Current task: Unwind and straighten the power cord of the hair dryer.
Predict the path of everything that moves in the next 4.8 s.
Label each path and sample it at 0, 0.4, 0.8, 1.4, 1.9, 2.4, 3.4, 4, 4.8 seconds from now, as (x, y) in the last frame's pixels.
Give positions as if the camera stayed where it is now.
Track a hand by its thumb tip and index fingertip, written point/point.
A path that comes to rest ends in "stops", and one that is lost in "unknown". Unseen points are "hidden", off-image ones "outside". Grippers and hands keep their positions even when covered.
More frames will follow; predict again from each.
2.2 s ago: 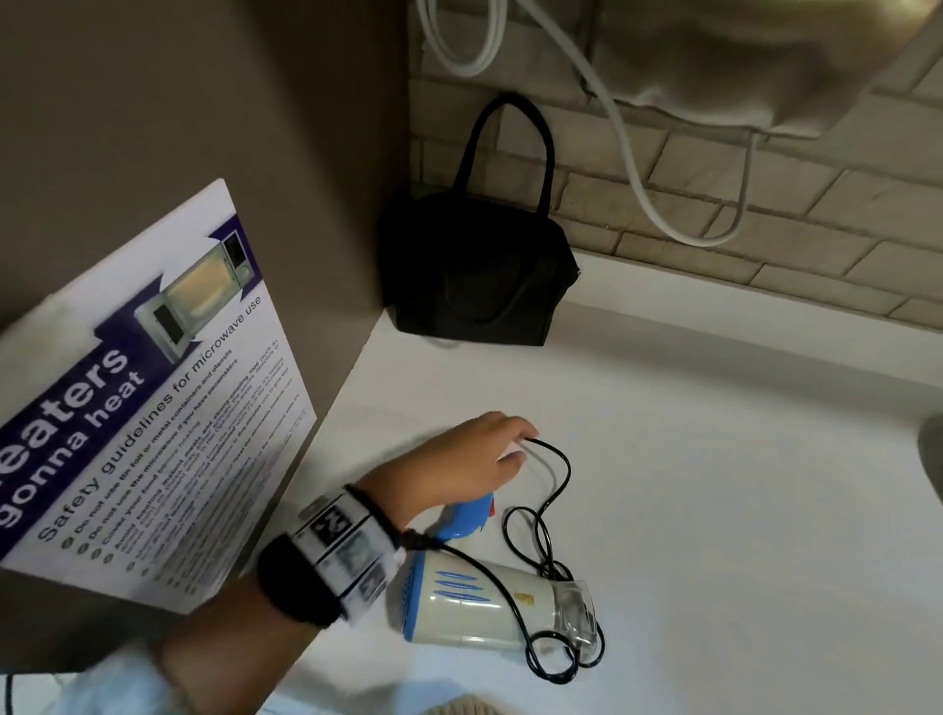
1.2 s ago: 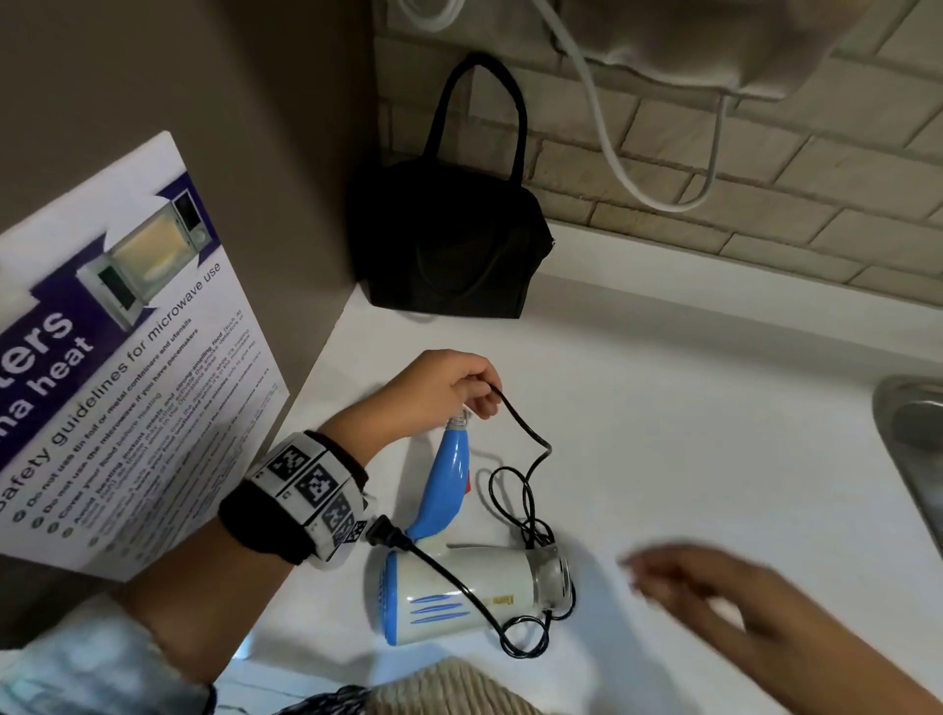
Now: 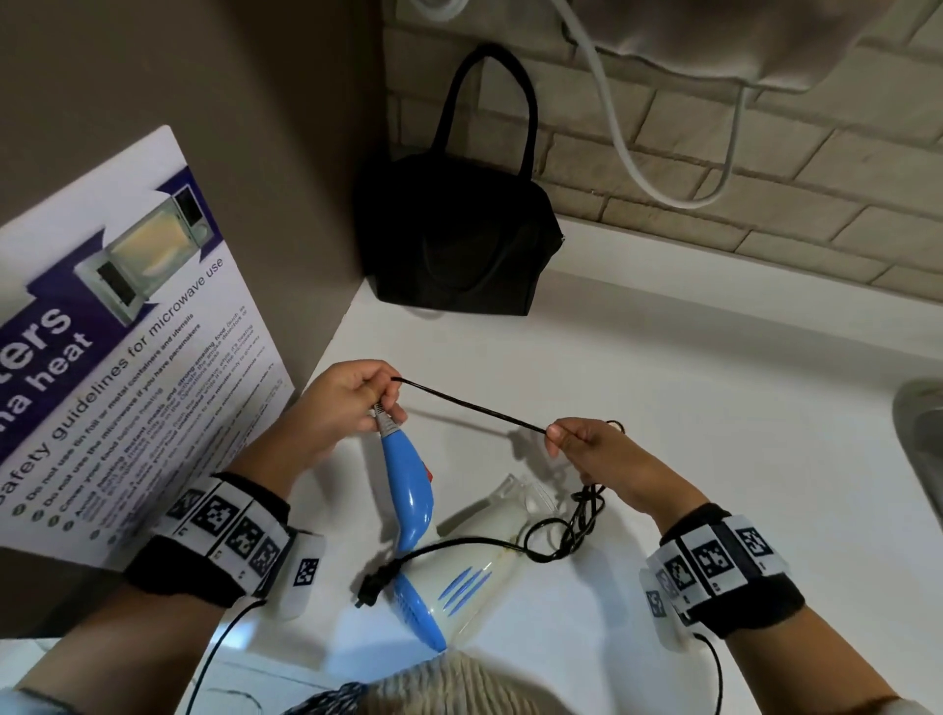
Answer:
left hand: (386, 374)/(394, 397) (371, 402)/(379, 426) (391, 419)/(402, 430) (431, 358)/(453, 382) (429, 336)/(452, 356) (391, 338)/(411, 360) (489, 353)/(505, 372) (432, 287)/(461, 308) (339, 270)/(367, 301)
right hand: (551, 425)/(553, 457) (556, 424)/(556, 456) (553, 399)/(553, 435) (601, 318)/(584, 302) (479, 371)/(464, 404) (529, 420)/(519, 433) (514, 362)/(496, 366) (535, 345)/(501, 364) (615, 335)/(597, 345)

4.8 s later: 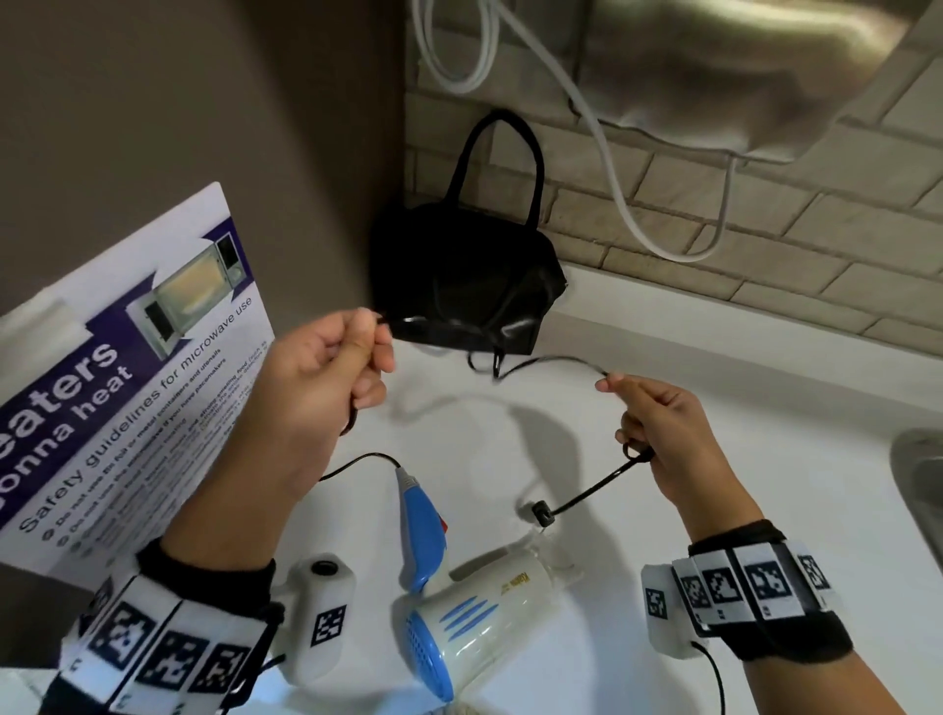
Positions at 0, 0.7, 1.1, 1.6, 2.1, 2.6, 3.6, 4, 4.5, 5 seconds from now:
left hand: (361, 313)/(387, 342) (363, 349)/(384, 356) (314, 313)/(339, 324) (289, 315)/(310, 328) (325, 358)/(353, 366) (331, 348)/(370, 351) (377, 377)/(397, 401) (408, 385)/(433, 391) (384, 369)/(414, 376) (424, 371)/(463, 363)
right hand: (616, 378)/(600, 388) (619, 404)/(606, 417) (659, 442)/(643, 437) (657, 443)/(647, 446) (666, 398)/(652, 393) (643, 406)/(629, 395) (599, 310)/(563, 331) (585, 351)/(544, 358) (581, 349)/(565, 366) (551, 376)/(527, 398)

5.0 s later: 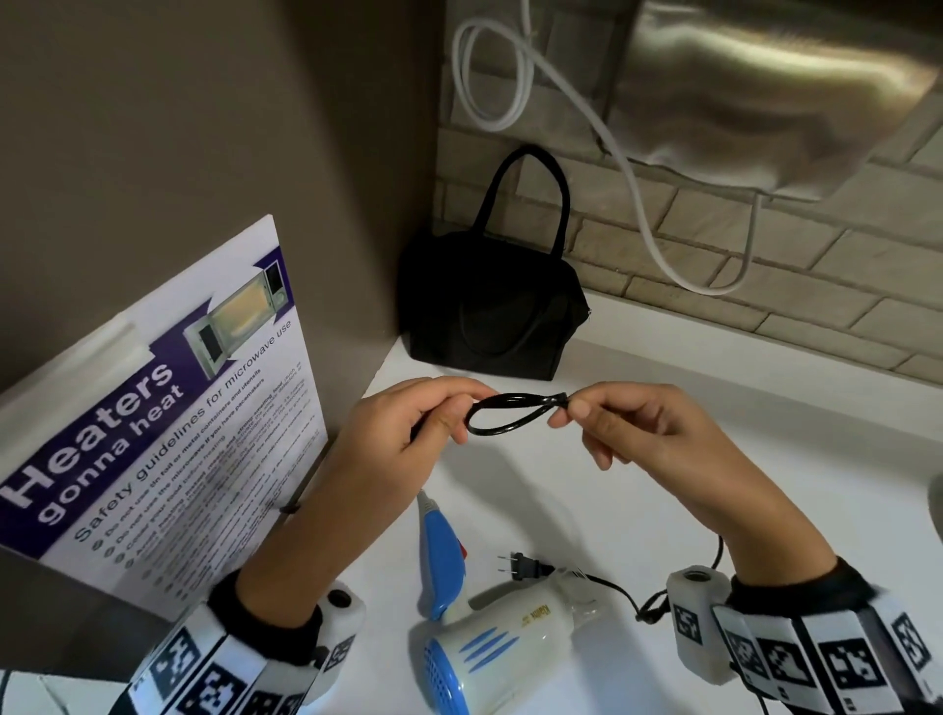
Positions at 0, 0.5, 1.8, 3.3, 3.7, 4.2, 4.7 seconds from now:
left hand: (456, 398)/(494, 391) (421, 417)/(463, 422) (451, 377)/(463, 394) (460, 359)/(473, 389) (539, 431)/(550, 426) (463, 363)/(478, 381) (451, 221)/(476, 244)
right hand: (581, 407)/(556, 428) (615, 371)/(609, 385) (580, 407)/(574, 422) (593, 432)/(595, 431) (560, 442)/(555, 442) (600, 441)/(606, 462) (556, 468)/(545, 453)

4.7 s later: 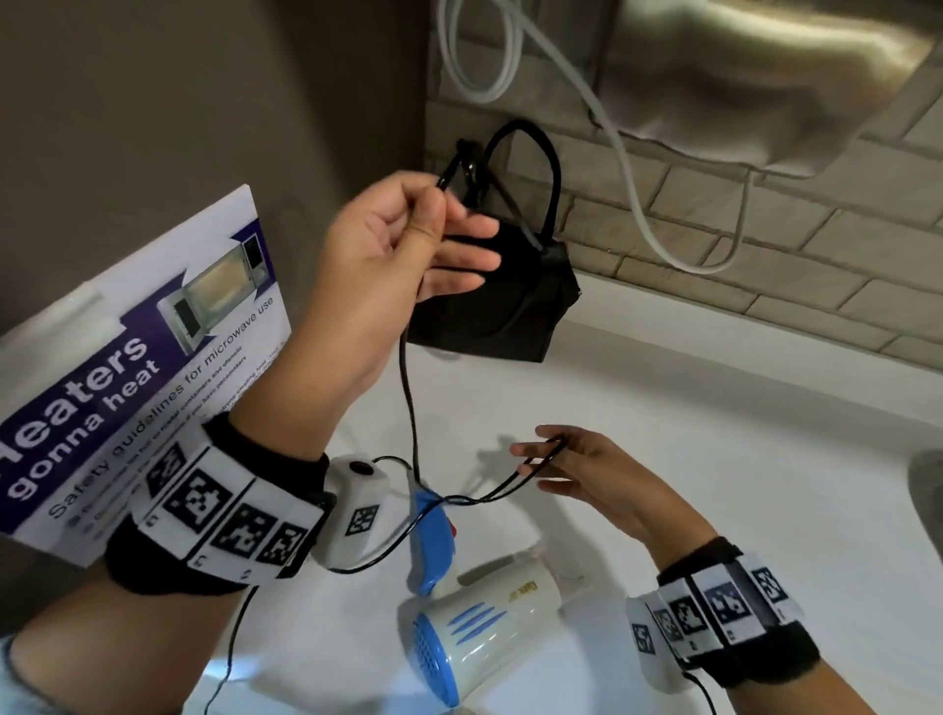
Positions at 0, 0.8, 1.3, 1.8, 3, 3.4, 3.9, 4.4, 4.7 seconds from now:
left hand: (434, 191)/(461, 215) (542, 298)/(564, 307) (503, 339)/(514, 381) (358, 242)/(394, 281) (482, 310)/(498, 339) (518, 357)/(516, 368) (512, 380)/(530, 402) (515, 372)/(519, 417) (525, 393)/(528, 423)
right hand: (545, 447)/(534, 432) (536, 363)/(529, 363) (616, 332)/(622, 374) (614, 397)/(607, 421) (560, 447)/(546, 473) (573, 429)/(545, 434) (593, 401)/(539, 382) (601, 391)/(532, 416) (588, 419)/(561, 440)

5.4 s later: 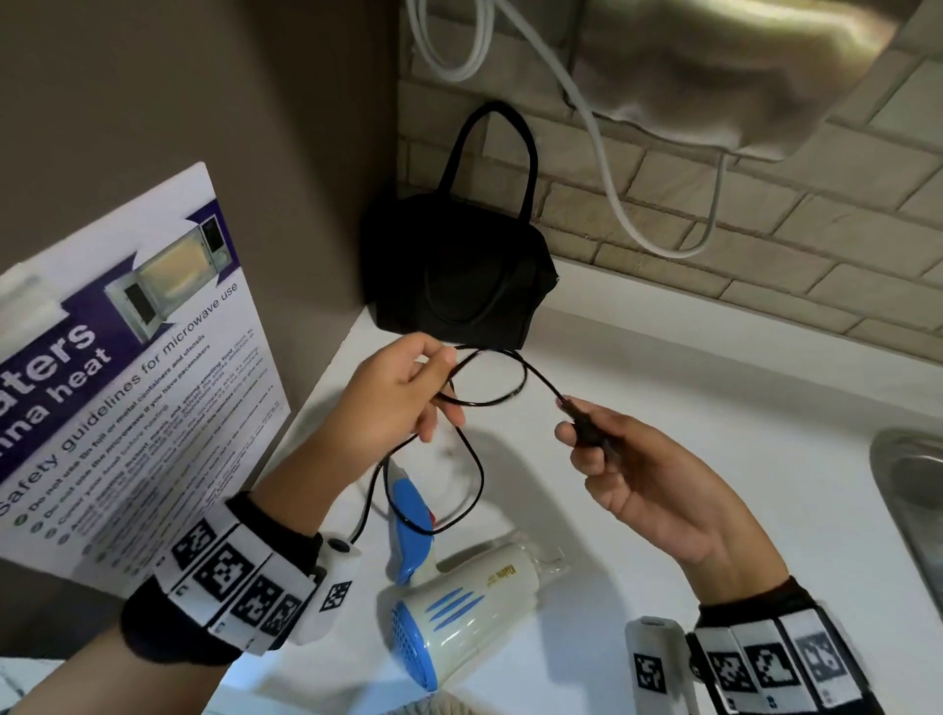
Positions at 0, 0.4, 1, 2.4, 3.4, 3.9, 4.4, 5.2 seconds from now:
left hand: (454, 350)/(456, 372) (479, 369)/(479, 365) (490, 384)/(486, 367) (410, 324)/(423, 341) (423, 272)/(452, 307) (364, 205)/(404, 252) (452, 344)/(460, 354) (423, 419)/(433, 425)
right hand: (593, 413)/(561, 405) (564, 445)/(533, 421) (535, 453)/(546, 400) (604, 450)/(602, 461) (541, 381)/(526, 395) (580, 418)/(554, 422) (632, 439)/(642, 451) (614, 455)/(623, 447)

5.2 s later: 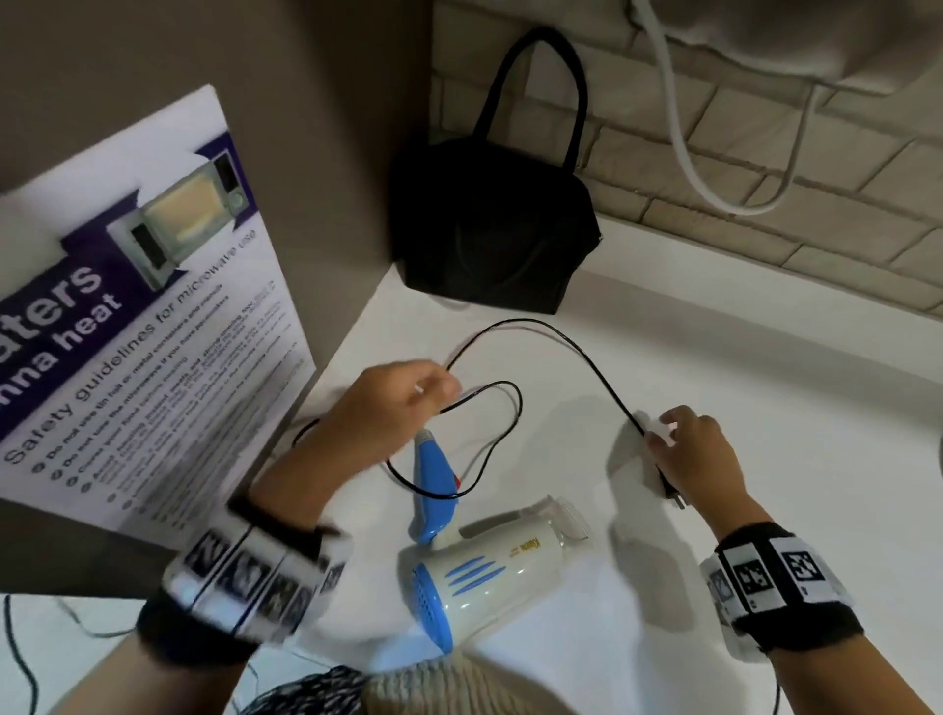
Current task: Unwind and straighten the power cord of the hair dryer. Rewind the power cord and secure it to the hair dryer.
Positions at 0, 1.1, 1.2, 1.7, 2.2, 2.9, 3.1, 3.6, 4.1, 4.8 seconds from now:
white and blue hair dryer with black cord: (479, 570) (481, 576) (481, 577) (487, 583) (484, 595) (456, 550) (463, 555) (457, 550) (434, 516) (421, 464)
left hand: (453, 384)/(462, 391) (429, 458)/(426, 418) (427, 448)/(411, 415) (452, 407)/(433, 406) (503, 380)/(508, 439) (497, 369)/(505, 451) (500, 362)/(537, 401) (490, 342)/(547, 370) (482, 303)/(537, 321) (435, 231)/(481, 227)
right hand: (652, 432)/(663, 424) (416, 420)/(425, 406) (421, 424)/(420, 402) (508, 308)/(495, 300) (477, 305)/(416, 313) (533, 308)/(516, 314) (529, 283)/(476, 287) (504, 386)/(502, 354) (553, 392)/(553, 412) (560, 451)/(534, 462)

